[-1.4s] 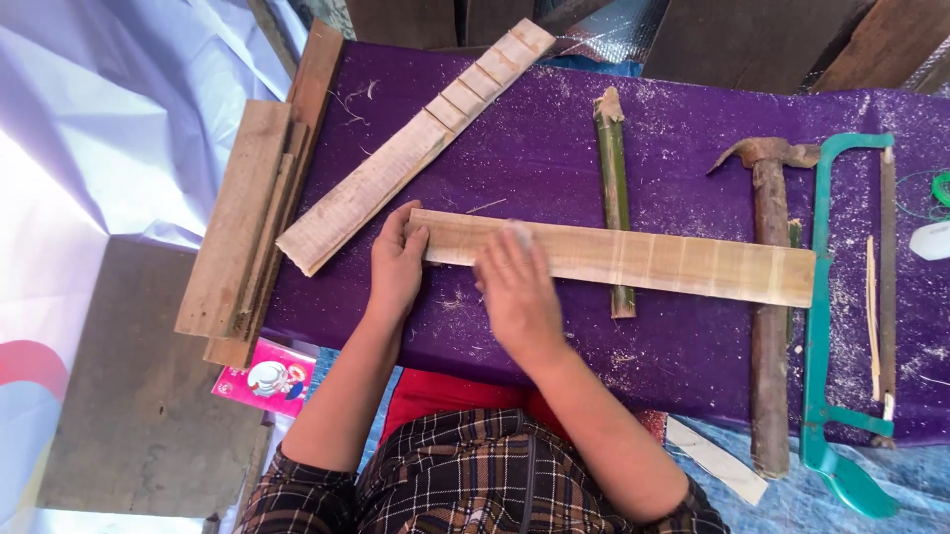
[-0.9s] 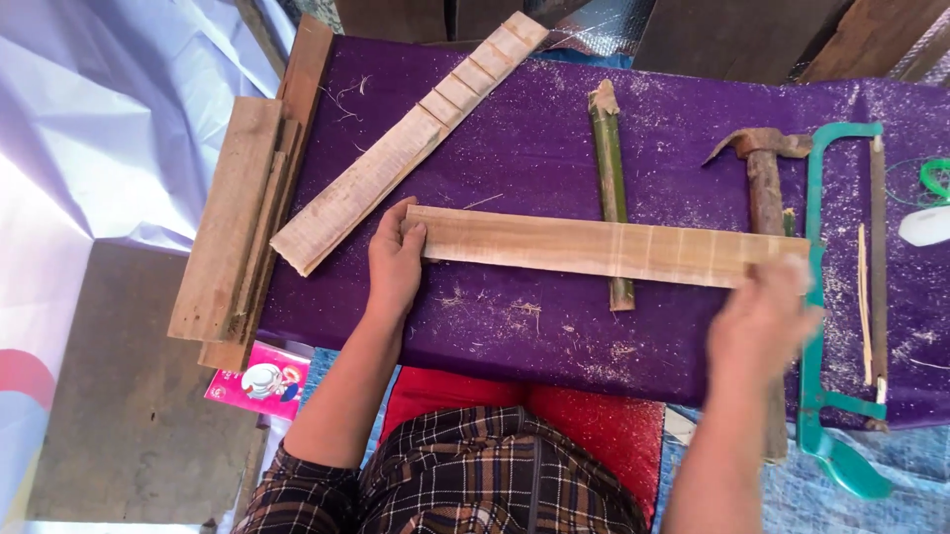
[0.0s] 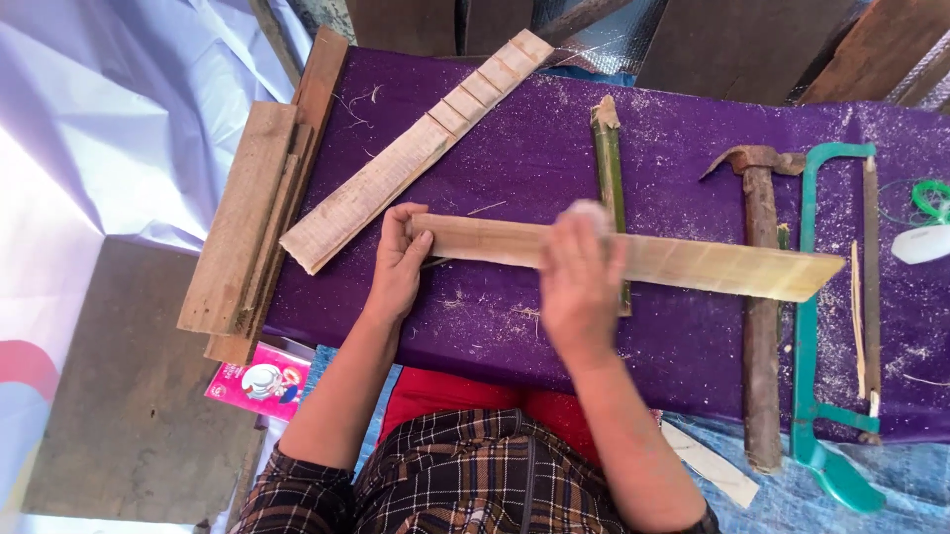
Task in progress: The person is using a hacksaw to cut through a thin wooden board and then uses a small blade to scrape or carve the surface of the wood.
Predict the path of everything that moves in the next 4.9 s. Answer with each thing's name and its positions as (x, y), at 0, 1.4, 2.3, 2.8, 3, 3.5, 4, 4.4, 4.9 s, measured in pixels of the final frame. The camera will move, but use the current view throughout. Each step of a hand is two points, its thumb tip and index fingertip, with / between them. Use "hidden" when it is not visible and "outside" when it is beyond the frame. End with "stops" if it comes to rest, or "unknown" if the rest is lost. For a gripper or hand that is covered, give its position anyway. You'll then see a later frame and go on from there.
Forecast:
small piece of sandpaper: (588, 218) (726, 245) (775, 281) (456, 255) (496, 217) (477, 231) (755, 260) (530, 263) (713, 279)
left hand: (422, 231)/(419, 209) (434, 244)/(433, 219) (428, 231)/(440, 225) (413, 218)/(434, 220) (409, 216)/(436, 220) (427, 229)/(434, 223) (428, 229)/(435, 222) (429, 230)/(436, 224) (474, 283)/(455, 230)
right hand: (549, 253)/(547, 228) (674, 267)/(682, 246) (759, 307)/(743, 298) (428, 295)/(425, 269) (482, 252)/(481, 230) (465, 274)/(459, 249) (719, 268)/(723, 259) (513, 302)/(507, 279) (697, 299)/(709, 281)

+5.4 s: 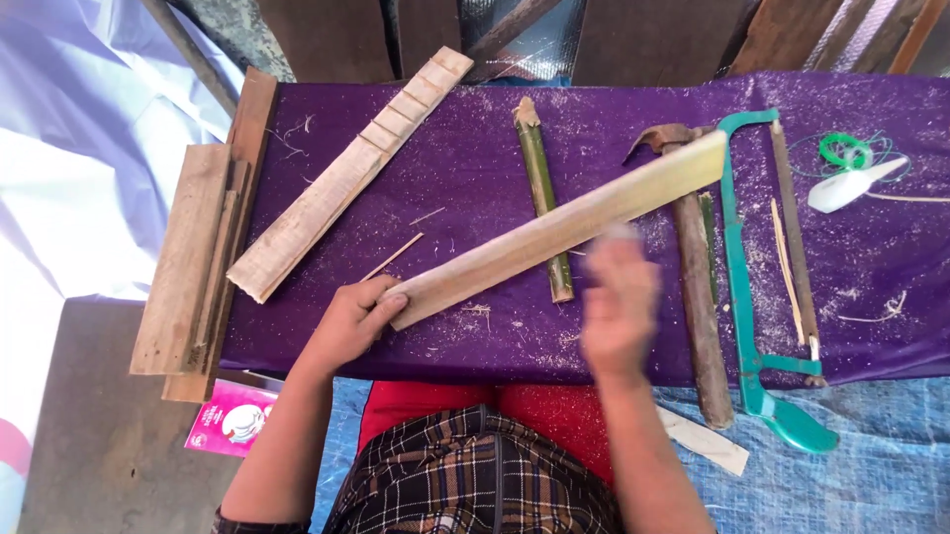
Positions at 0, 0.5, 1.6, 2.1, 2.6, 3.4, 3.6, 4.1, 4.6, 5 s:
smooth thin wooden board: (554, 233) (535, 239) (555, 254) stops
small piece of sandpaper: (617, 239) (648, 191) (684, 214) (466, 279) (551, 259) (436, 275) (460, 276) (635, 249) (547, 259) (588, 252)
left hand: (400, 294)/(411, 292) (382, 292)/(388, 300) (392, 302)/(404, 288) (408, 321)/(396, 269) (417, 306)/(406, 261) (417, 315)/(402, 262) (418, 317)/(402, 264) (411, 318)/(396, 257) stops
right hand: (591, 278)/(588, 257) (651, 217)/(647, 210) (661, 222)/(664, 212) (470, 314)/(453, 298) (538, 275)/(538, 256) (422, 311)/(414, 291) (461, 300)/(450, 283) (608, 264)/(605, 261) (523, 293)/(517, 275) (563, 276)/(565, 266)

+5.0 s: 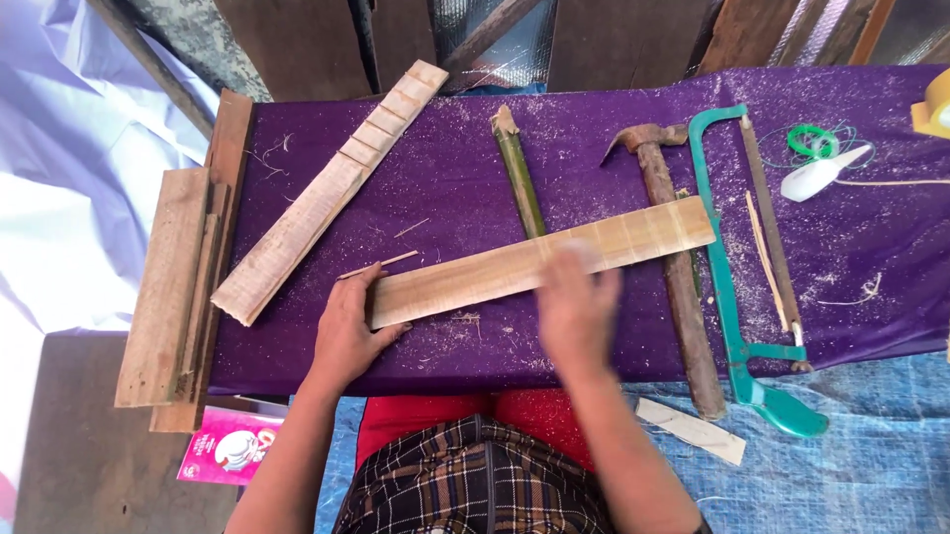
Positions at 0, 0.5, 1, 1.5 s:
small piece of sandpaper: (573, 252) (554, 260) (597, 254) (505, 249)
left hand: (401, 330)/(377, 267) (400, 326)/(374, 266) (372, 291)/(378, 255) (404, 304)/(407, 273)
right hand: (550, 277)/(552, 267) (542, 295)/(540, 273) (570, 292)/(580, 265) (483, 290)/(482, 257)

